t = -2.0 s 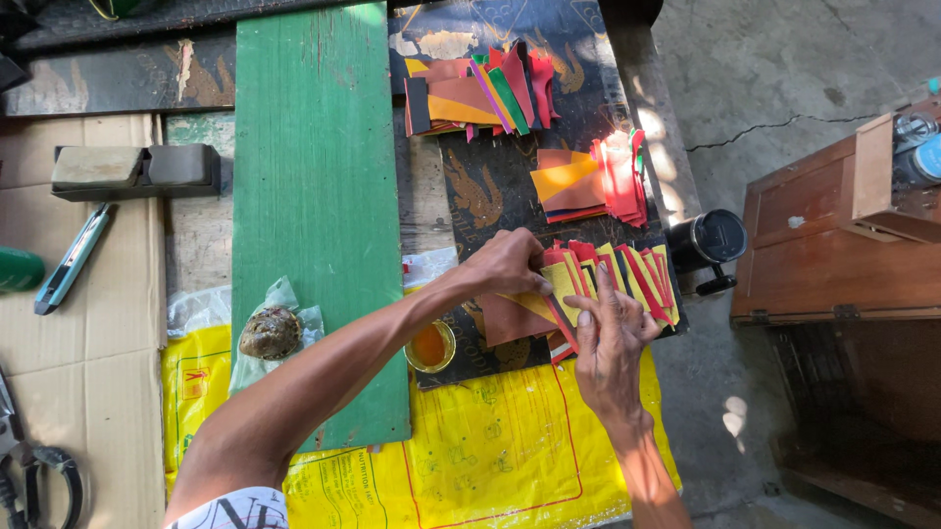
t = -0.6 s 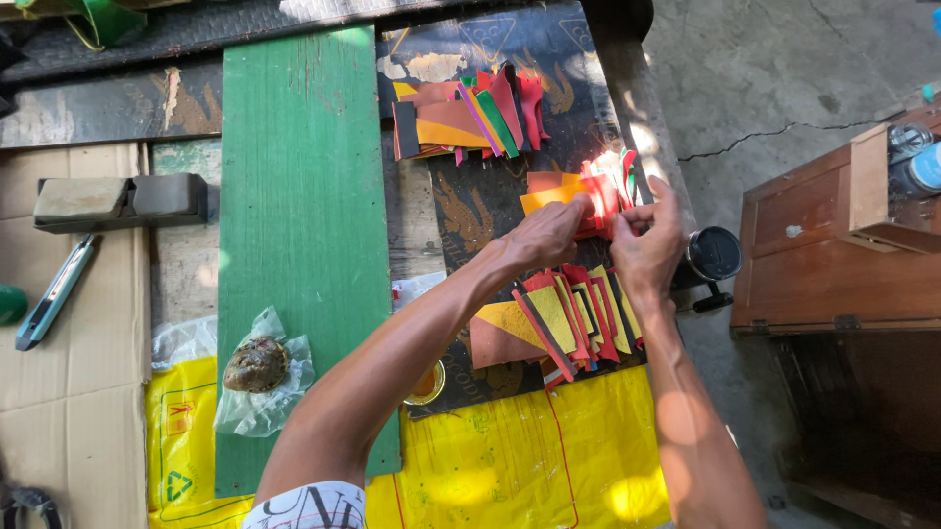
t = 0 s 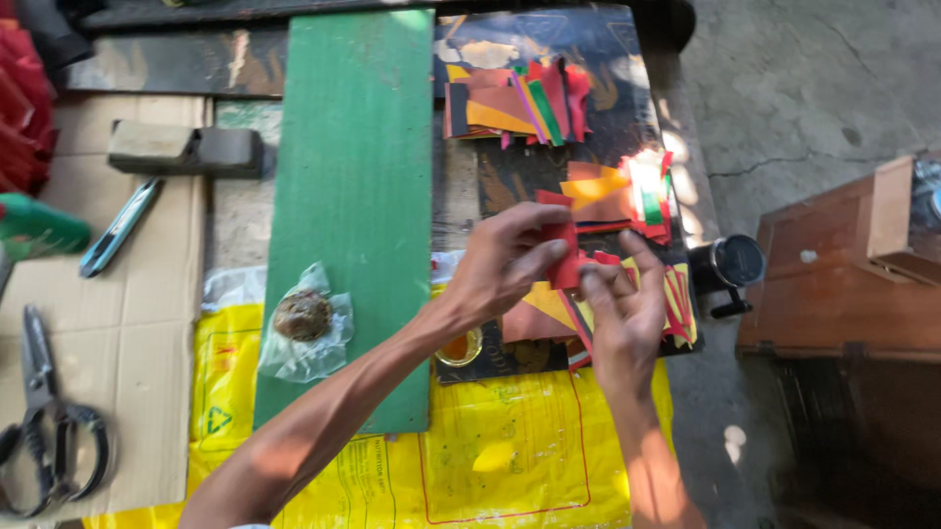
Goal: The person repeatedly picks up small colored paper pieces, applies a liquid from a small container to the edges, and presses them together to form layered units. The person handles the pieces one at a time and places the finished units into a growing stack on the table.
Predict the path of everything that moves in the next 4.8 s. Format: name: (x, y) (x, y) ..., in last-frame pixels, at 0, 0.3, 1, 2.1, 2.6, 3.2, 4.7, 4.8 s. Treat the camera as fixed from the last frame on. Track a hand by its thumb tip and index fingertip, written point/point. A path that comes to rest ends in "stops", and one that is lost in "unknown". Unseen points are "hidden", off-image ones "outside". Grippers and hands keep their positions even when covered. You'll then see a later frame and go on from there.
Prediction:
red paper piece: (560, 242) (379, 291) (343, 318) (374, 328) (406, 343) (429, 348) (428, 323) (428, 321)
left hand: (559, 250)/(563, 219) (404, 298)/(401, 257) (371, 322)/(366, 276) (391, 342)/(389, 291) (419, 363)/(421, 301) (439, 370)/(445, 307) (434, 343)/(428, 282) (431, 341)/(426, 278)
right hand: (584, 287)/(617, 242) (478, 372)/(438, 348) (469, 363)/(431, 347) (451, 376)/(443, 368) (461, 362)/(462, 310) (467, 372)/(459, 306) (462, 399)/(453, 344) (469, 401)/(455, 352)

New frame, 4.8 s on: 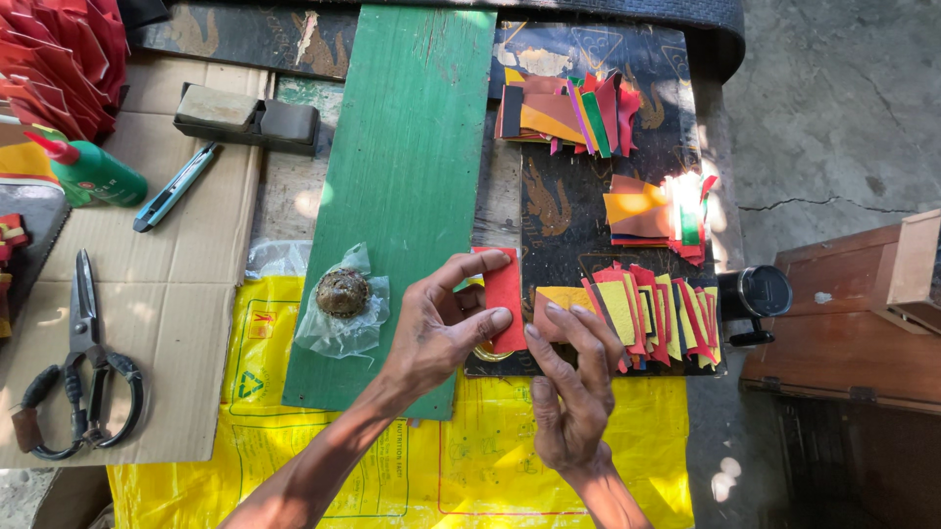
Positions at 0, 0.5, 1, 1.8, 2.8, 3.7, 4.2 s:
red paper piece: (504, 298) (509, 289) (578, 246) (624, 321) (614, 314) stops
yellow and brown paper piece with red-white stripe: (640, 207) (640, 207) (640, 207) (640, 207) (640, 207) (644, 198) (592, 147)
left hand: (507, 318)/(505, 258) (521, 306)/(512, 249) (588, 267)/(582, 220) (613, 307)/(620, 301) (660, 237)/(669, 222) (672, 223)/(666, 220) (589, 126)/(606, 115)
right hand: (544, 377)/(531, 331) (566, 377)/(544, 317) (718, 386)/(713, 360) (656, 342)/(706, 295) (732, 260)/(766, 214) (724, 234)/(756, 203) (712, 249)/(724, 211)

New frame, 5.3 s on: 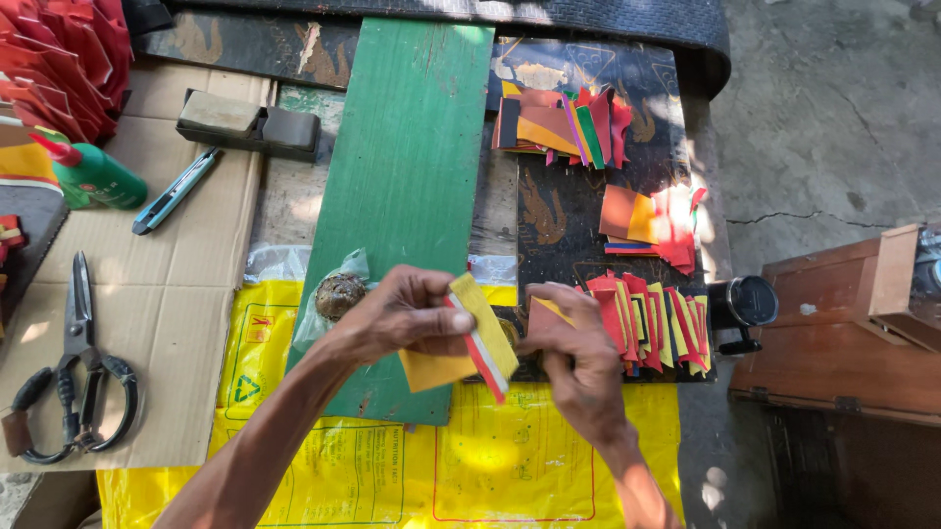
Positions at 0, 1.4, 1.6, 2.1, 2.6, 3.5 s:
yellow and brown paper piece with red-white stripe: (459, 345) (488, 352) (488, 352) (503, 368) (508, 360) (625, 255)
left hand: (470, 321)/(480, 319) (505, 319)/(515, 326) (506, 317)/(513, 324) (523, 338)/(533, 344) (526, 329)/(537, 333) (629, 239)/(631, 244)
right hand: (535, 350)/(520, 345) (554, 390)/(542, 331) (549, 389)/(544, 337) (580, 370)/(544, 305) (579, 366)/(549, 308) (722, 370)/(729, 330)

